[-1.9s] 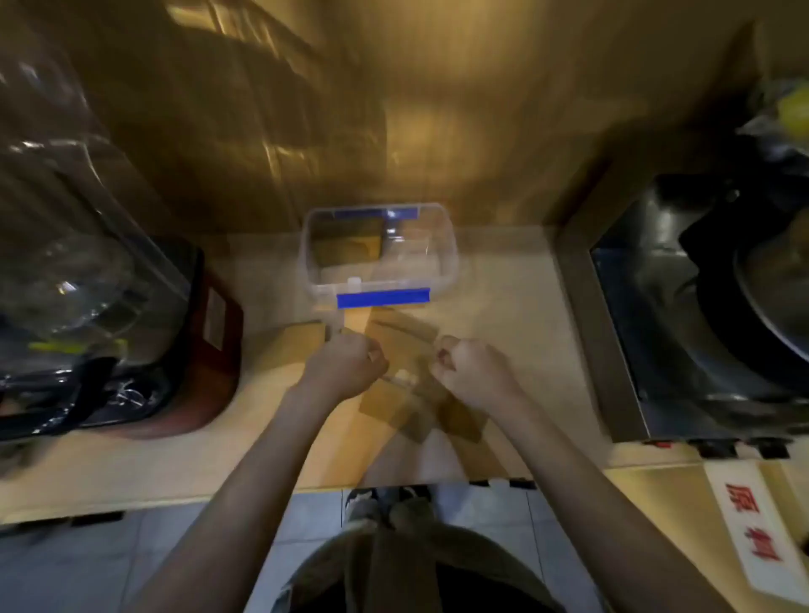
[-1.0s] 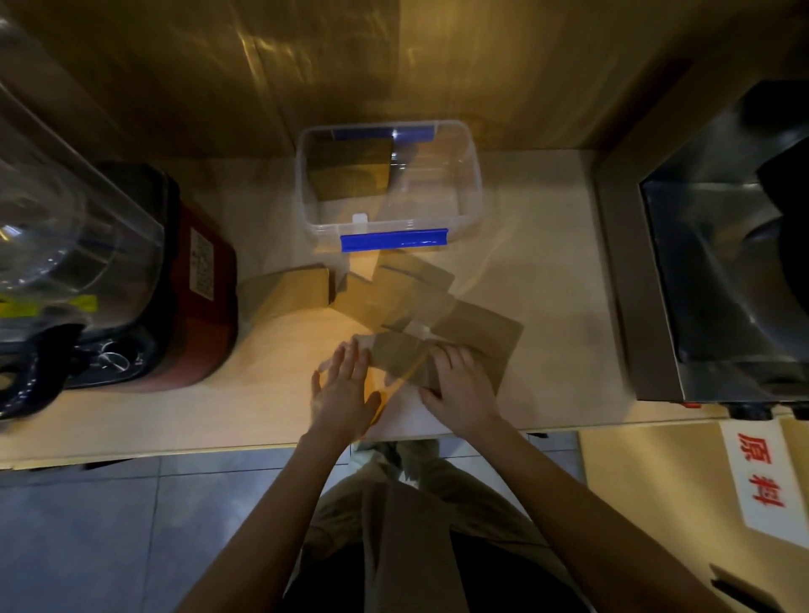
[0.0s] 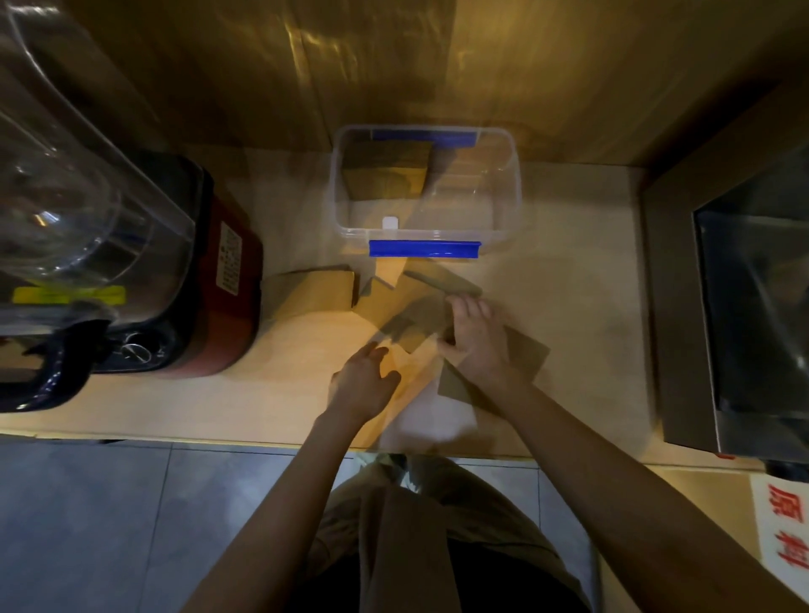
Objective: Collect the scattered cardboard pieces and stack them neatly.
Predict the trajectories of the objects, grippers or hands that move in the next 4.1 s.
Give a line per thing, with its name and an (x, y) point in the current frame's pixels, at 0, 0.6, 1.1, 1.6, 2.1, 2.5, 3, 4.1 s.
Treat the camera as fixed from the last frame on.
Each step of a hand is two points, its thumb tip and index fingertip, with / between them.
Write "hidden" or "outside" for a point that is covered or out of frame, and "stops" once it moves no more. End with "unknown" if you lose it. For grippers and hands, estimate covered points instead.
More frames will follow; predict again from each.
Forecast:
brown cardboard piece / stack: (427, 312) (413, 302) (396, 357) (416, 381) (416, 391) (411, 388) (404, 400) (397, 408)
brown cardboard piece: (464, 386) (464, 386) (464, 386) (464, 386) (464, 386) (464, 386) (495, 412) (481, 420)
brown cardboard piece: (522, 353) (522, 353) (522, 353) (522, 353) (522, 353) (506, 362) stops
left hand: (395, 372)/(386, 347) (414, 336)/(418, 332) (368, 323)/(411, 302) (407, 331)/(425, 330) (409, 347)/(427, 338) (397, 338)/(425, 334) (390, 353)/(415, 347) (379, 356)/(413, 358)
right hand: (437, 338)/(450, 299) (417, 335)/(439, 294) (402, 401)/(422, 362) (489, 364)/(483, 362) (508, 375)/(517, 330) (499, 389)/(516, 357) (490, 414)/(503, 371) (466, 416)/(499, 372)

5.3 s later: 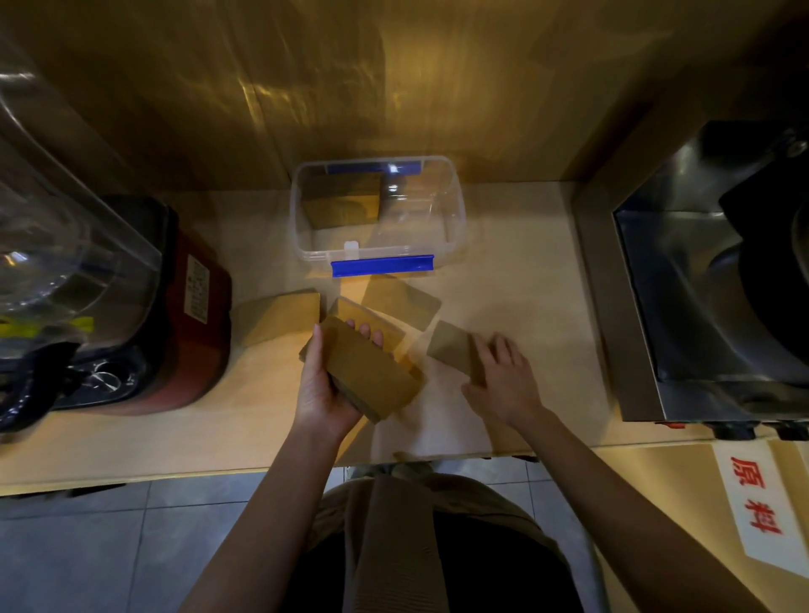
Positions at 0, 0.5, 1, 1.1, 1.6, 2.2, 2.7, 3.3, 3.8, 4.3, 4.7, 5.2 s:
brown cardboard piece / stack: (363, 369) (361, 347) (348, 342) (348, 343) (348, 344) (347, 364) (332, 385) (314, 406) (290, 415) (301, 410) (298, 416) (314, 403)
brown cardboard piece: (402, 301) (402, 301) (401, 299) (400, 299) (402, 300) (385, 309) hidden hidden hidden hidden hidden hidden
brown cardboard piece: (370, 321) (370, 321) (370, 321) (370, 321) (370, 321) (370, 321) (370, 321) (357, 331) (361, 327) (362, 329) (366, 335) (348, 332)
left hand: (324, 324)/(357, 316) (325, 298)/(359, 298) (312, 297)/(346, 297) (311, 299)/(344, 298) (312, 301)/(346, 300) (308, 317)/(345, 316) (300, 352)/(346, 344) (275, 367)/(314, 357) (247, 379)/(284, 372) (260, 371)/(298, 367) (256, 377)/(294, 372) (263, 368)/(311, 357)
right hand: (463, 381)/(478, 332) (455, 368)/(458, 339) (414, 326)/(418, 299) (412, 326)/(417, 298) (413, 329)/(422, 300) (400, 358)/(406, 313) (346, 425)/(352, 374) (370, 369)/(370, 346) (371, 363)/(377, 328) (374, 367)/(377, 331) (378, 370)/(379, 343) (346, 373)/(357, 341)

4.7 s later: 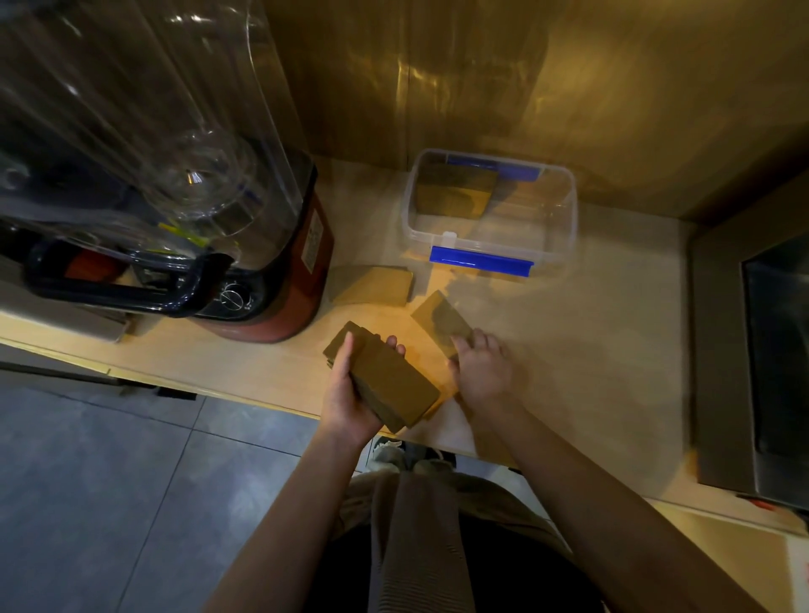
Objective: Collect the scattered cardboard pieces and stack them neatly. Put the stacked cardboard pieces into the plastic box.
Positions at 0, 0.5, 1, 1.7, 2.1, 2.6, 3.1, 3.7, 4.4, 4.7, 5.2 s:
brown cardboard piece / stack: (383, 377) (401, 369) (422, 358) (459, 331) (472, 341) (472, 332) (469, 336) (412, 305) (371, 285) (371, 285) (381, 295)
left hand: (358, 330)/(387, 336) (366, 323)/(406, 327) (422, 337)/(435, 319) (461, 319)/(469, 292) (444, 342)/(446, 311) (447, 331)/(437, 307) (444, 341)/(434, 317) (371, 296)/(375, 303) (347, 290)/(329, 287) (348, 291)/(324, 287) (362, 302)/(347, 291)
right hand: (451, 359)/(457, 333) (441, 349)/(451, 323) (433, 397)/(440, 357) (476, 363)/(473, 349) (493, 361)/(496, 336) (500, 352)/(513, 327) (498, 351)/(518, 327) (447, 299)/(450, 291) (398, 269)/(401, 274) (395, 269)/(400, 267) (403, 290)/(403, 281)

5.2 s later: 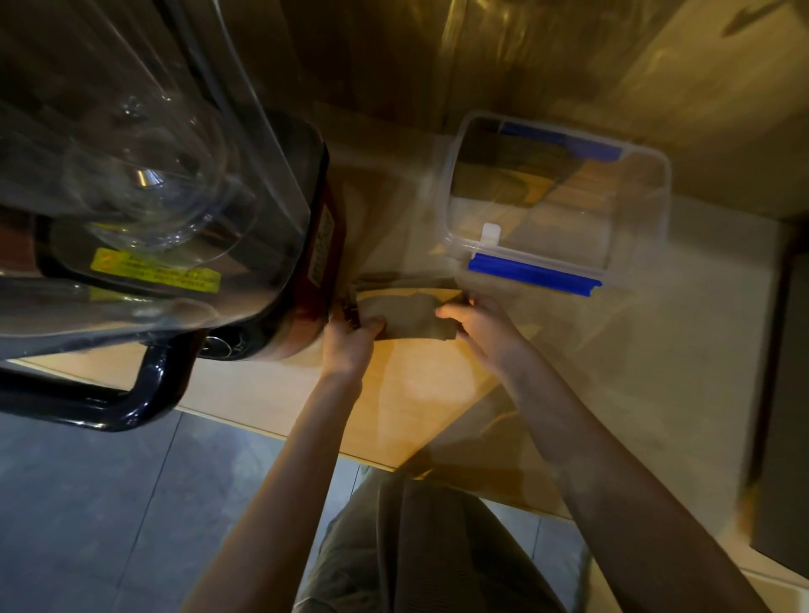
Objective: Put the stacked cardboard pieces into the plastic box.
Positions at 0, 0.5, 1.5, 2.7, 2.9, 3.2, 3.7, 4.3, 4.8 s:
brown cardboard piece / stack: (404, 311) (474, 350) (502, 374) (499, 372) (504, 378) (540, 308) (538, 185) (502, 205) (506, 196)
left hand: (381, 318)/(362, 298) (452, 368)/(432, 321) (467, 399)/(461, 354) (470, 396)/(461, 346) (471, 400)/(463, 354) (496, 338)/(491, 290) (504, 210)/(504, 147) (471, 212)/(465, 165) (469, 206)/(465, 142)
right hand: (434, 310)/(435, 299) (499, 374)/(513, 332) (508, 405)/(566, 350) (517, 406)/(539, 363) (525, 408)/(537, 365) (562, 350)/(585, 304) (552, 230)/(578, 182) (513, 227)/(530, 201) (554, 180)/(553, 166)

